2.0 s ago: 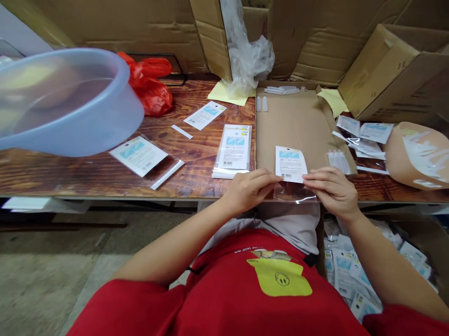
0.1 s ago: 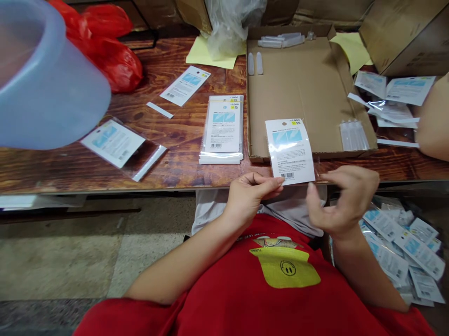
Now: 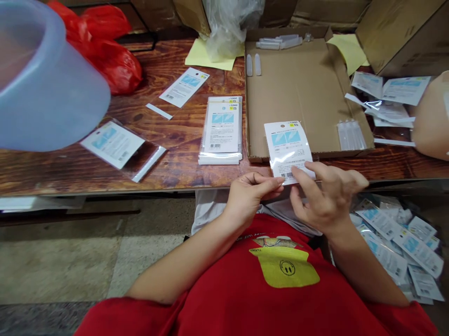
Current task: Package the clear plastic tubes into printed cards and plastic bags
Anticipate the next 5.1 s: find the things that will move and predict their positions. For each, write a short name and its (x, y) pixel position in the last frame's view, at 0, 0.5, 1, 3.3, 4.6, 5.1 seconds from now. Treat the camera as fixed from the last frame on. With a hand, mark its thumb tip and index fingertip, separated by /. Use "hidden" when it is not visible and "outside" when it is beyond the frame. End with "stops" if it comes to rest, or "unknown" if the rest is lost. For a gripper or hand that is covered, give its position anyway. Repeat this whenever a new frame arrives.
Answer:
clear bag with printed card and tubes: (288, 153) (302, 174) (274, 221) (364, 260) hidden hidden
clear bag with printed card and tubes: (121, 149) (121, 149) (121, 149) (161, 120) (273, 137) (274, 138)
white adhesive backing strip: (149, 164) (149, 164) (149, 164) (183, 153) (402, 94) (448, 100)
left hand: (287, 180)/(267, 187) (296, 186)/(286, 184) (334, 261)/(312, 226) (128, 143)/(140, 135) (263, 149)/(259, 155) (262, 148)/(251, 163)
right hand: (300, 186)/(294, 171) (311, 192)/(306, 177) (336, 286)/(300, 298) (368, 220)/(364, 213) (432, 83)/(434, 80) outside

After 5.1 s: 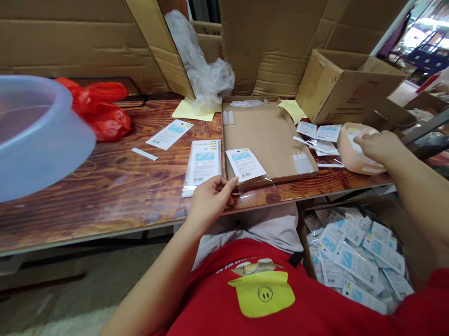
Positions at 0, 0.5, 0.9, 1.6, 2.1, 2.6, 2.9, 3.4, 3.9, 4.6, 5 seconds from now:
clear bag with printed card and tubes: (248, 170) (248, 171) (248, 170) (244, 193) (255, 316) (266, 314) (264, 310) (257, 255) (258, 173) (258, 190) (256, 188)
left hand: (238, 179)/(230, 192) (233, 188)/(231, 187) (235, 190)/(244, 183) (220, 160)/(217, 163) (245, 273)/(260, 275) (258, 260)/(274, 274) (255, 254)/(269, 269) (253, 210)/(253, 203) (246, 170)/(247, 169) (253, 216)/(247, 213) (252, 214)/(244, 217)
right hand: (365, 140)/(367, 143) (363, 139)/(370, 145) (330, 151)/(330, 144) (268, 155)/(262, 156) (280, 283)/(282, 271) (283, 263)/(288, 268) (282, 251)/(284, 257) (275, 206)/(273, 207) (274, 167)/(275, 166) (274, 212)/(279, 211) (271, 206)/(279, 208)

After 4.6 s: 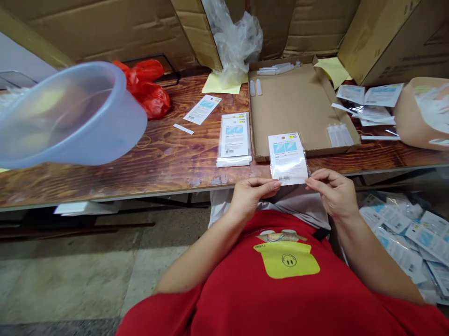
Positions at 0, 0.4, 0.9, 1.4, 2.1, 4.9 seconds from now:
clear bag with printed card and tubes: (288, 159) (286, 158) (284, 158) (297, 181) (294, 222) hidden
clear bag with printed card and tubes: (382, 97) (382, 97) (382, 97) (382, 97) (382, 97) (292, 128)
left hand: (283, 183)/(275, 182) (282, 182)/(272, 185) (285, 185)/(272, 187) (282, 170)/(284, 172) (299, 222)/(295, 207) (233, 162)/(236, 177)
right hand: (305, 182)/(310, 182) (301, 177)/(309, 180) (297, 181)/(294, 169) (303, 191)/(301, 179) (315, 251)/(307, 247) (303, 132)/(306, 140)

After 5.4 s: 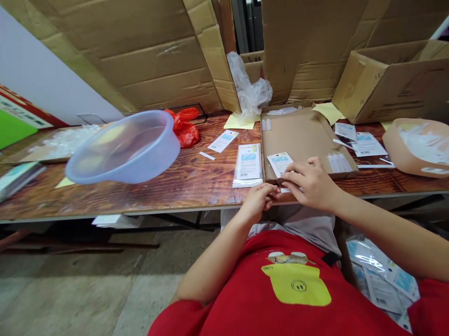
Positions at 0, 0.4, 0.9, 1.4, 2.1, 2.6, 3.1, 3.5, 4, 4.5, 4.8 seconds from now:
clear bag with printed card and tubes: (282, 168) (284, 169) (285, 170) (287, 167) (286, 169) (292, 176) (290, 182) (289, 181) (288, 181) stops
white adhesive backing strip: (285, 190) (299, 182) (319, 172) (439, 136) hidden hidden hidden hidden hidden hidden hidden
left hand: (277, 186)/(277, 192) (284, 187)/(280, 196) (276, 183)/(276, 191) (270, 178)/(265, 190) (271, 183)/(277, 185) (279, 187)/(280, 187) (284, 202)/(276, 203) (284, 200)/(277, 204) (285, 201)/(271, 207) stops
right hand: (286, 180)/(284, 181) (286, 194)/(285, 193) (330, 164)/(333, 166) (417, 131)/(444, 137) (302, 176)/(295, 177) (308, 185)/(310, 183) (306, 201)/(309, 200) (302, 199)/(307, 200) (301, 198)/(306, 201) (293, 204)/(296, 195) (294, 201)/(291, 187)

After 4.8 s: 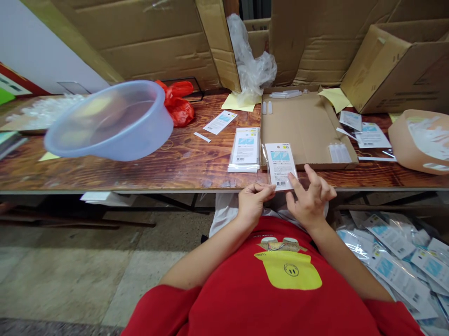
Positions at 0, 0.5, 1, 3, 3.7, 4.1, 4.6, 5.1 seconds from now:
clear bag with printed card and tubes: (281, 166) (280, 166) (281, 165) (274, 219) (276, 208) (291, 190) stops
left hand: (279, 186)/(263, 193) (277, 185)/(263, 192) (278, 185)/(265, 191) (266, 221)/(268, 205) (274, 212)/(262, 199) (291, 188)/(285, 173) (288, 183)/(292, 185) (291, 191)/(291, 192)
right hand: (289, 189)/(287, 174) (290, 188)/(286, 182) (284, 188)/(277, 178) unknown

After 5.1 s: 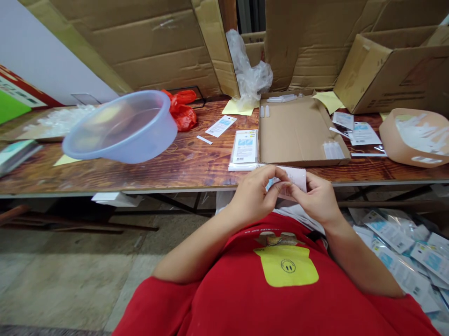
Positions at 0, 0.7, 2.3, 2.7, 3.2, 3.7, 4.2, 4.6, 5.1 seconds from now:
clear bag with printed card and tubes: (288, 182) (290, 172) hidden hidden hidden hidden hidden hidden hidden
clear bag with printed card and tubes: (342, 121) (342, 121) (342, 121) (343, 118) (344, 123) (293, 152) (289, 153) (288, 152) (285, 149)
white adhesive backing strip: hidden hidden (339, 128) (341, 132) (348, 111) (291, 171) (311, 161) (328, 154) (423, 120)
left hand: (285, 182)/(285, 183) (288, 173)/(285, 174) (328, 137)/(321, 143) (337, 126)/(333, 126) (329, 104)/(336, 104) (287, 165)/(280, 170) (292, 178)/(285, 182) (279, 169)/(278, 174) (274, 169)/(272, 173)

